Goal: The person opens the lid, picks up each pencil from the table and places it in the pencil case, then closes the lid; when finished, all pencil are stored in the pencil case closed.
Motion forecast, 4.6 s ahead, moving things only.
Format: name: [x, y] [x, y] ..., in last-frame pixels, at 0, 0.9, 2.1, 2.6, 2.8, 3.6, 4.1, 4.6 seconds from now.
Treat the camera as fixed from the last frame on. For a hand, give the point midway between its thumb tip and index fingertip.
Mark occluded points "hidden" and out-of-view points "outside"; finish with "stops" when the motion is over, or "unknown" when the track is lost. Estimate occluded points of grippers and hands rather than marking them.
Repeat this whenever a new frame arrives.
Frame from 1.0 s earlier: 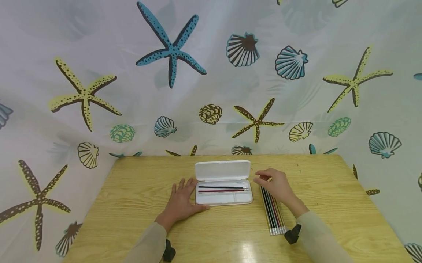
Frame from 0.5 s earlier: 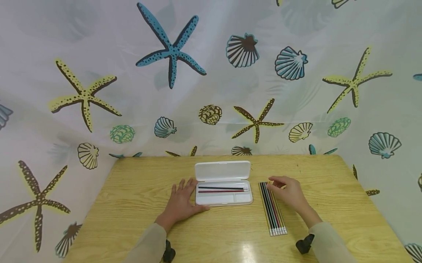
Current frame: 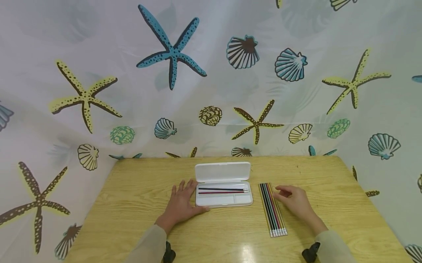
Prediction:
yellow pencil: [278, 208] [278, 208] [282, 197] [283, 194] [278, 192] [245, 186] [233, 185] [227, 185]
right hand: [257, 185] [258, 189] [263, 185] [256, 182] [250, 181] [225, 181] [213, 180] [208, 180]

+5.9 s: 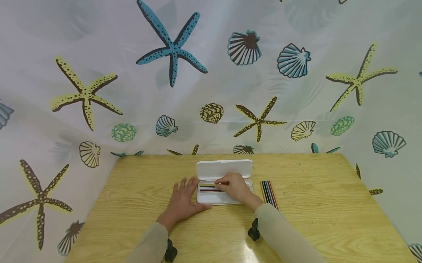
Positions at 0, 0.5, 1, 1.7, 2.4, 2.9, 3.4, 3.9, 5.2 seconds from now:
yellow pencil: [277, 205] [277, 205] [277, 205] [277, 205] [277, 205] [277, 205] [278, 207] [281, 204] [276, 190]
right hand: [204, 180] [206, 179] [220, 176] [243, 177] [255, 183] [258, 185] [258, 186] [258, 185] [250, 178]

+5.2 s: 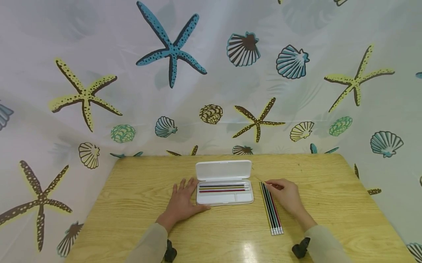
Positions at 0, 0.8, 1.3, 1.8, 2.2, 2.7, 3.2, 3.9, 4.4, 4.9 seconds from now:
yellow pencil: [275, 190] [248, 186] [237, 185] [231, 185] [229, 185] [225, 186] stops
right hand: [249, 178] [227, 178] [217, 178] [211, 178] [207, 179] [204, 180] [202, 181] [202, 180] [211, 178] [227, 175]

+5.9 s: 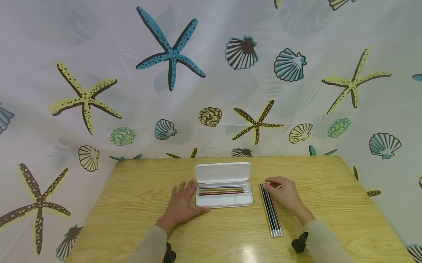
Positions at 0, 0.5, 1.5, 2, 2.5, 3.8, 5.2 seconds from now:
teal pencil: [272, 210] [272, 210] [272, 210] [272, 210] [273, 207] [275, 202] [267, 200]

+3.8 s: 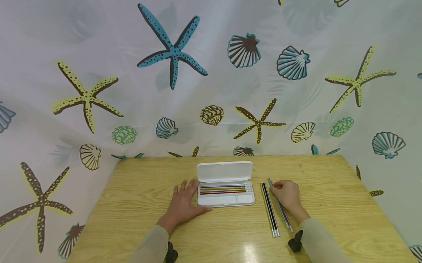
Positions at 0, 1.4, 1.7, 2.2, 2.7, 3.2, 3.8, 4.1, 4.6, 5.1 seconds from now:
red pencil: [282, 206] [283, 206] [285, 203] [284, 193] [266, 188] [250, 186] [233, 186] [228, 187] [226, 187] [225, 187]
right hand: [255, 181] [255, 180] [257, 178] [246, 175] [234, 176] [217, 177] [202, 180] [198, 182] stops

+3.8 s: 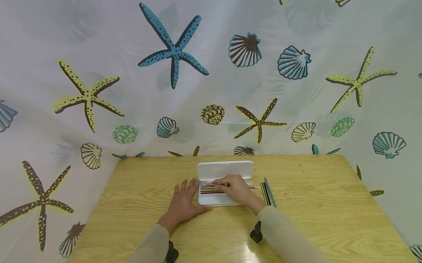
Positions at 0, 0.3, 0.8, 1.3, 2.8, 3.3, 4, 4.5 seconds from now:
red pencil: [233, 186] [229, 186] [226, 187] stops
right hand: [203, 180] [199, 181] [197, 181] [197, 181] [231, 173] [246, 176] [254, 185] [255, 186]

